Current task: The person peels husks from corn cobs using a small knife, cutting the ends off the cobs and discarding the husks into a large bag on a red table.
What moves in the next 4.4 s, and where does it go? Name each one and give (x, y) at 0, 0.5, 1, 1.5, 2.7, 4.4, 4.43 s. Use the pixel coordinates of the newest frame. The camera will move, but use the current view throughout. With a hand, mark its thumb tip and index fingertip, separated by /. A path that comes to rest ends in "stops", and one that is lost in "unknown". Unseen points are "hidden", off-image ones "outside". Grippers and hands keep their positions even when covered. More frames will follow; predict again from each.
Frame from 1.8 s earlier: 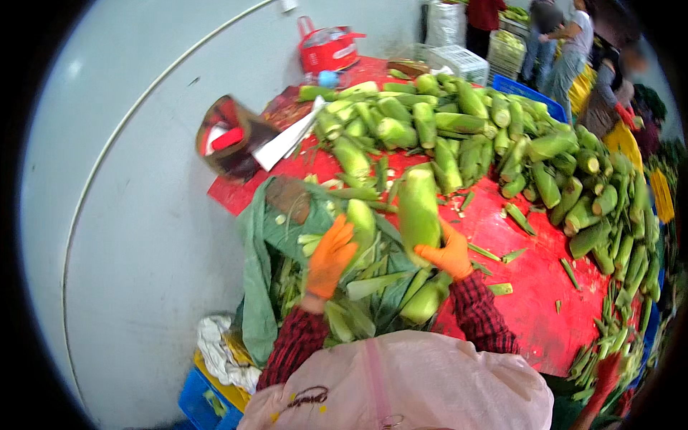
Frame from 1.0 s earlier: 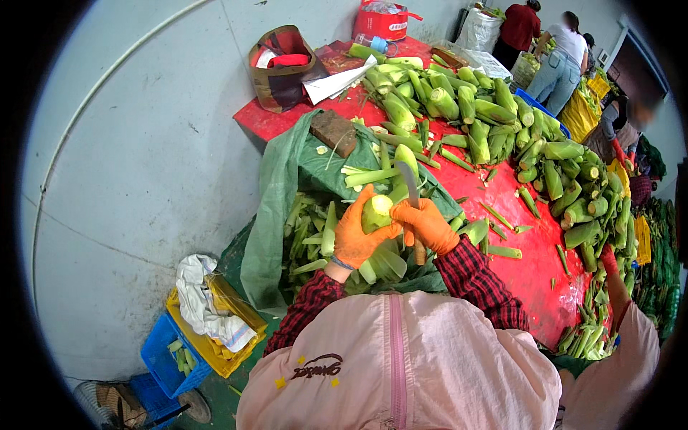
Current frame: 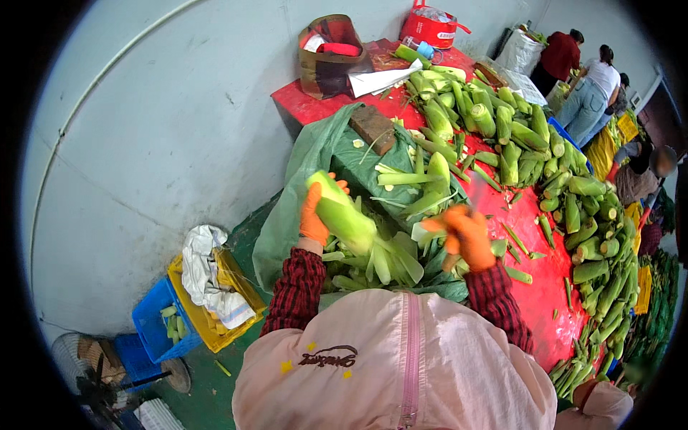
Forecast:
small knife with wooden handle: (467, 215) (401, 205) (410, 216) (426, 212) (455, 218) (533, 229) (527, 225)
light green corn cob: (341, 213) (373, 234) (372, 219) (344, 219) (421, 217) hidden hidden
left hand: (318, 186)/(337, 178) (373, 219)/(380, 199) (384, 214)/(377, 196) (311, 211)/(323, 188) (416, 229)/(405, 173) (435, 190)/(433, 179) (445, 187)/(444, 175)
right hand: (449, 214)/(441, 226) (389, 217)/(385, 216) (395, 213)/(394, 217) (416, 210)/(415, 212) (433, 221)/(428, 203) (526, 220)/(520, 222) (518, 219)/(513, 218)

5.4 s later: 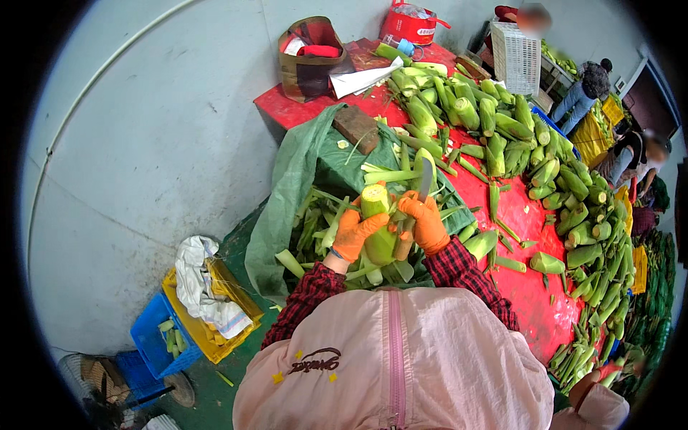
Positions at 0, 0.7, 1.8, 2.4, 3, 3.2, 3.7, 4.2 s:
small knife with wooden handle: (415, 209) (444, 207) (387, 216) (388, 192) (410, 204) (504, 286) (542, 265) (540, 239)
green corn cob: (377, 223) (315, 211) (342, 221) (312, 255) (386, 230) (475, 291) hidden hidden
green corn cob: (547, 263) (547, 263) (547, 263) (547, 263) (547, 263) (547, 263) (547, 263) (587, 192)
left hand: (385, 217)/(383, 187) (271, 195)/(290, 184) (339, 209)/(344, 197) (281, 243)/(308, 225) (386, 234)/(379, 195) (400, 211)/(407, 199) (424, 210)/(425, 205) (414, 205)/(412, 199)
right hand: (402, 201)/(397, 206) (440, 195)/(431, 196) (374, 209)/(372, 211) (369, 180)/(370, 188) (385, 226)/(384, 202) (482, 285)/(486, 269) (553, 245)/(543, 248) (546, 224)/(539, 229)

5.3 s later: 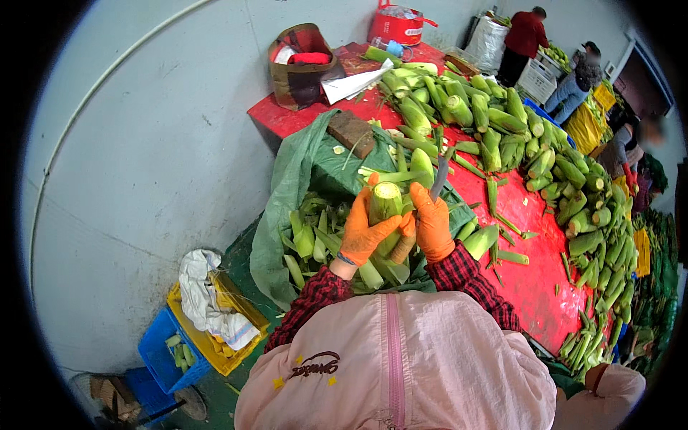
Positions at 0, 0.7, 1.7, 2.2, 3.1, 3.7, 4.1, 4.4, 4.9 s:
small knife with wooden handle: (426, 207) (422, 205) (399, 217) (406, 195) (527, 303) (501, 264) (472, 225) (449, 197) (421, 211)
green corn cob: (385, 217) (331, 229) (359, 230) (332, 248) hidden hidden hidden hidden hidden
large green corn cob: (490, 152) (490, 152) (490, 152) (490, 152) (490, 152) (486, 152) (440, 177) (414, 202) (383, 219)
left hand: (396, 218)/(378, 178) (287, 198)/(322, 184) (357, 209)/(357, 199) (301, 228)/(320, 211) (397, 214)/(402, 216) (371, 231)/(370, 227) (438, 170)/(429, 149) (424, 211)/(409, 175) (398, 224)/(377, 187)
right hand: (418, 186)/(408, 200) (406, 187)/(404, 202) (384, 206)/(386, 218) (395, 201)/(406, 201) (522, 288)/(517, 288) (483, 159)/(484, 175) (448, 205)/(447, 180) (429, 195)/(429, 206) (402, 204)/(401, 215)

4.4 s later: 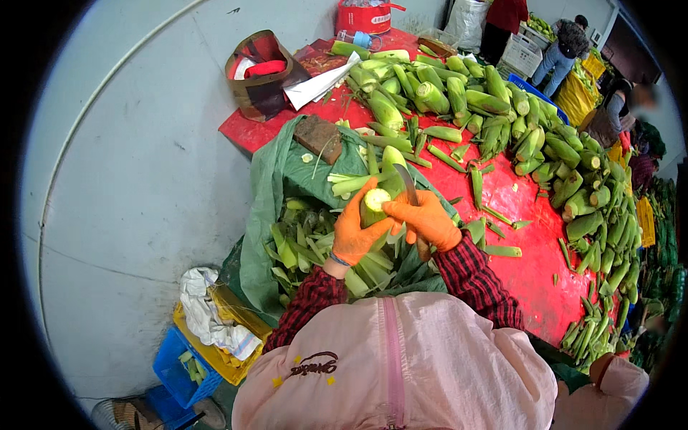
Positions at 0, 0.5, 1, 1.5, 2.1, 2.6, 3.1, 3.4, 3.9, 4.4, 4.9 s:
small knife with wooden handle: (415, 204) (383, 224) (381, 223) (378, 222) (365, 235) (353, 246) (369, 220) (342, 207) (359, 214) (372, 225) (384, 188)
large green corn cob: (375, 215) (344, 235) (344, 241) (354, 251) (331, 249) (310, 229) (295, 226) (312, 241) (322, 232) (316, 221) (278, 220)
left hand: (390, 221)/(373, 182) (363, 237)/(340, 198) (359, 235)/(338, 199) (343, 221)/(353, 210) (310, 210)/(337, 204) (282, 195)/(303, 197) (262, 194)/(282, 184) (300, 210)/(314, 192) (306, 204)/(318, 191) (306, 207)/(315, 200) (280, 204)/(270, 186)
right hand: (391, 204)/(395, 216) (361, 219)/(362, 229) (360, 219)/(360, 227) (362, 228)/(365, 220) (351, 260)/(339, 241) (336, 249)/(341, 262) (338, 221)/(339, 219) (316, 215)/(327, 217) (339, 207)/(346, 211) (362, 208)/(364, 216) (355, 197)/(367, 171)

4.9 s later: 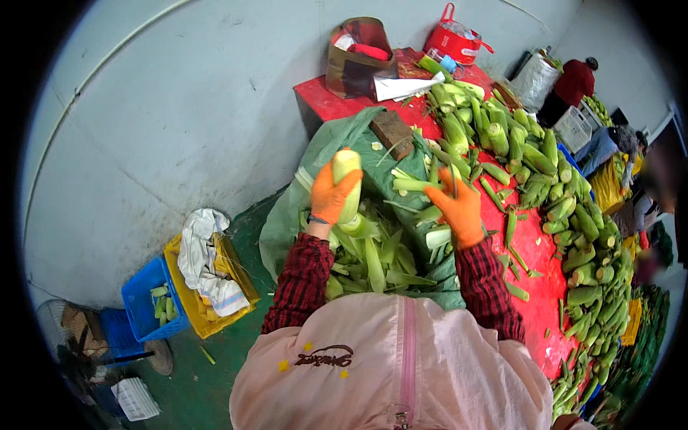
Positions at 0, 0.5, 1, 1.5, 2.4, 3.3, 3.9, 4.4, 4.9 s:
small knife with wooden handle: (453, 193) (440, 200) (478, 217) (490, 209) hidden (537, 300) (518, 342) (535, 293) (545, 251)
large green corn cob: (346, 187) (410, 187) (440, 219) (460, 230) (457, 213) (492, 312) hidden hidden hidden
green corn cob: hidden hidden hidden hidden hidden (557, 224) (557, 224) (557, 224) (544, 230)
left hand: (358, 172)/(349, 153) (392, 231)/(395, 198) (382, 240)/(377, 237) (410, 268)/(424, 263) (370, 229)/(374, 237) (452, 233)/(451, 249) (382, 198)/(386, 208) (372, 225)/(372, 232) (419, 217)/(415, 210)
right hand: (429, 191)/(440, 174) (456, 157)/(424, 157) (480, 202)/(453, 193) (503, 213)/(457, 187) (467, 202)/(440, 178) (533, 304)/(523, 270) (515, 327)/(509, 325) (544, 229)/(546, 241) (542, 240)/(534, 246)

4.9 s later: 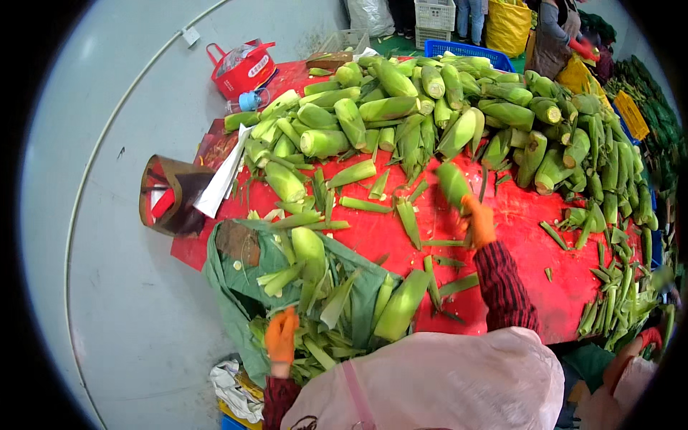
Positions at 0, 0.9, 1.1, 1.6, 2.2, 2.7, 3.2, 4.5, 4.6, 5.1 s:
small knife with wooden handle: (477, 204) (287, 329) (284, 330) (277, 334) (297, 336) (257, 317) (287, 314) (270, 345) (267, 341) (423, 350)
green corn cob: (455, 187) (262, 349) (259, 349) (276, 364) (246, 333) (259, 349) (267, 340) (247, 351) (245, 350) (386, 372)
left hand: (296, 316)/(294, 306) (293, 347)/(247, 314) (287, 347)/(245, 318) (257, 339)/(269, 318) (213, 323)/(232, 308) (239, 332)/(249, 314) (245, 327)/(260, 311) (236, 341)/(229, 318) (245, 341)/(243, 321) (301, 330)/(295, 304)
right hand: (464, 197)/(460, 209) (276, 334)/(288, 346) (272, 333)/(281, 343) (267, 340)/(266, 339) (284, 349)/(298, 350) (260, 334)/(264, 331) (277, 322)/(280, 321) (263, 365)/(269, 343) (261, 360)/(261, 331) (394, 361)/(399, 334)

